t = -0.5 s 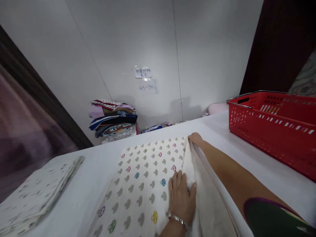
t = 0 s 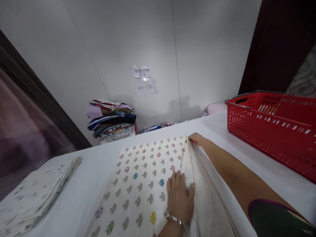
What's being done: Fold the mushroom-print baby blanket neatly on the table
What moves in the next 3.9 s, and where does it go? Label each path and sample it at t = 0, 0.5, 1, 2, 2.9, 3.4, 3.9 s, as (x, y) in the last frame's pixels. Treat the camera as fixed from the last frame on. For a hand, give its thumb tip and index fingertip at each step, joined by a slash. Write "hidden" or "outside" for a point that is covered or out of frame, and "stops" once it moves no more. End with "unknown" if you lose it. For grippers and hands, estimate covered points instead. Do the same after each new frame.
right hand: (187, 138)/(188, 141) (190, 142)/(186, 142) (195, 139)/(191, 138) (192, 138)/(191, 140) (193, 142)/(194, 143) (199, 158)/(196, 157) outside

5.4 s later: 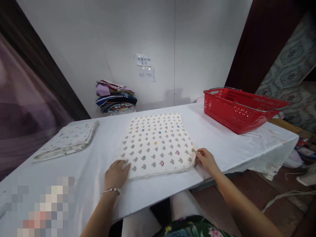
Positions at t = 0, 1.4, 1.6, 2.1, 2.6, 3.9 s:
left hand: (129, 164)/(127, 162) (117, 169)/(114, 174) (115, 168)/(112, 175) (117, 166)/(112, 167) unknown
right hand: (196, 152)/(197, 153) (194, 157)/(197, 160) (194, 153)/(196, 157) (191, 153)/(193, 148) (194, 156)/(196, 149) (196, 159)/(195, 153)

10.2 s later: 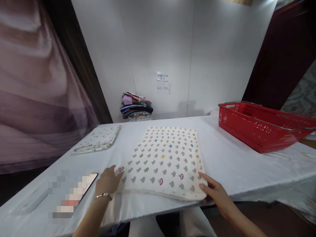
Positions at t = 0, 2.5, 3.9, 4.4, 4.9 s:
mushroom-print baby blanket: (165, 155) (151, 115) (171, 148) stops
left hand: (124, 170)/(118, 167) (117, 72)/(113, 76) (129, 183)/(133, 177) (151, 183)/(152, 176) (155, 174)/(156, 177)
right hand: (200, 184)/(198, 174) (198, 81)/(198, 79) (215, 166)/(215, 163) (198, 175)/(194, 171) (190, 168)/(188, 170)

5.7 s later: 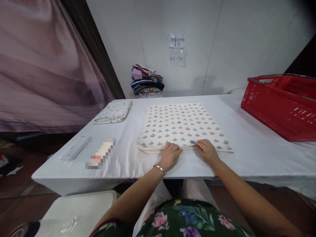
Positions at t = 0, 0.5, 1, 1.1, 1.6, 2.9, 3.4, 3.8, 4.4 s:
left hand: (180, 151)/(181, 154) (185, 149)/(184, 150) (185, 147)/(185, 150) (185, 147)/(185, 150) (185, 147)/(186, 149) (188, 146)/(187, 147) (187, 143)/(187, 145) (186, 143)/(187, 145) (189, 149)/(190, 149)
right hand: (197, 146)/(193, 145) (196, 147)/(192, 145) (195, 147)/(192, 145) (196, 147)/(192, 146) (196, 146)/(192, 145) (201, 149)/(196, 145) (220, 150)/(215, 147) (213, 149)/(209, 147) (220, 151)/(216, 150)

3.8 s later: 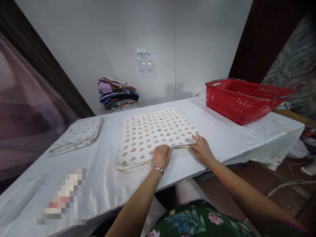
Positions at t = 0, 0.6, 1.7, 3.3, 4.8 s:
left hand: (169, 149)/(170, 150) (173, 154)/(174, 153) (173, 154)/(175, 155) (168, 154)/(172, 157) (172, 152)/(173, 154)
right hand: (193, 148)/(190, 147) (199, 148)/(196, 148) (197, 146)/(195, 147) (159, 122)/(160, 119) (205, 140)/(201, 138)

